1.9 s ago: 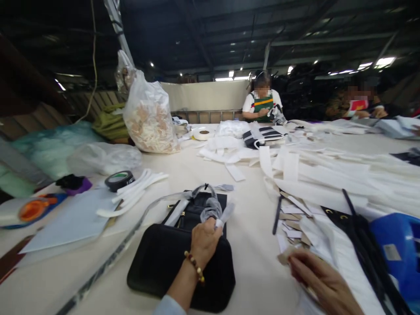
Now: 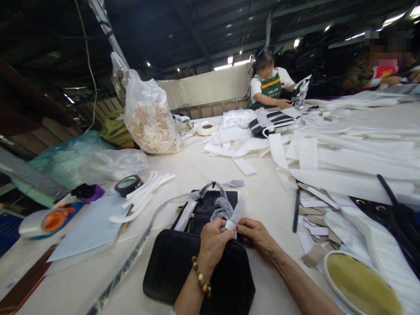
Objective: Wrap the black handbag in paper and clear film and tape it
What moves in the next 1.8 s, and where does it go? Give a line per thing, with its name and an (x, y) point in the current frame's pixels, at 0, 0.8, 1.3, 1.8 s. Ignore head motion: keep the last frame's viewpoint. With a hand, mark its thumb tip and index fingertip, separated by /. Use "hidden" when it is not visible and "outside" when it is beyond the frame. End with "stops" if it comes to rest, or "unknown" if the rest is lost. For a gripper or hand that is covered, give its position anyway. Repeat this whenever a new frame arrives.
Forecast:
black handbag: (196, 258) (196, 258) (196, 258) (206, 258)
coiled strap in clear film: (225, 213) (225, 214) (220, 213) (218, 226)
left hand: (231, 230)/(232, 229) (231, 229)/(231, 230) (232, 237)/(234, 232) (179, 232)/(183, 228)
right hand: (236, 225)/(237, 231) (237, 227)/(237, 234) (226, 222)/(227, 234) (231, 230)/(235, 233)

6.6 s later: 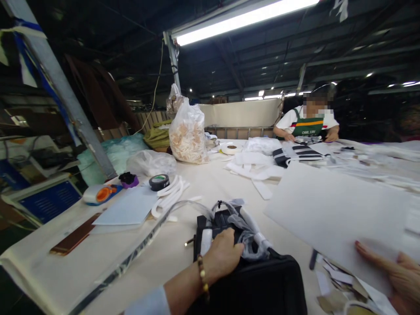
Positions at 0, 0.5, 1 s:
black handbag: (246, 273) (240, 238) hidden
white wrapping sheet: (338, 219) (306, 227) (301, 230)
left hand: (241, 247)/(243, 245) (261, 226)/(263, 236) unknown
right hand: (351, 242)/(357, 238) (335, 241)/(334, 237) (327, 237)/(324, 233)

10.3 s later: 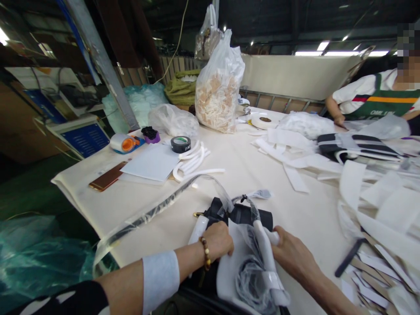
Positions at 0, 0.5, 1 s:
right hand: (267, 240)/(271, 243) (260, 234)/(270, 234) (257, 228)/(262, 223)

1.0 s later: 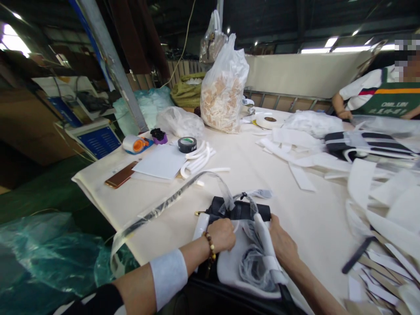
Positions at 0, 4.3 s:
white wrapping sheet: (246, 255) (219, 234)
right hand: (261, 223)/(266, 220) (237, 226)/(230, 227)

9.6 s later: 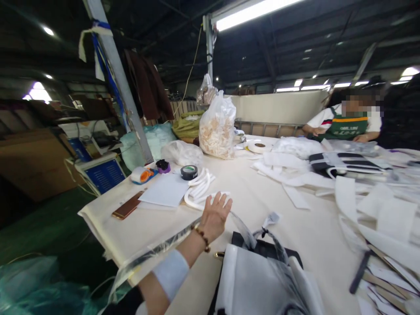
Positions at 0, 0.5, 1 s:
long strap in clear film: (172, 242) (174, 237) (238, 231)
left hand: (223, 220)/(229, 205) (227, 219)/(232, 214) unknown

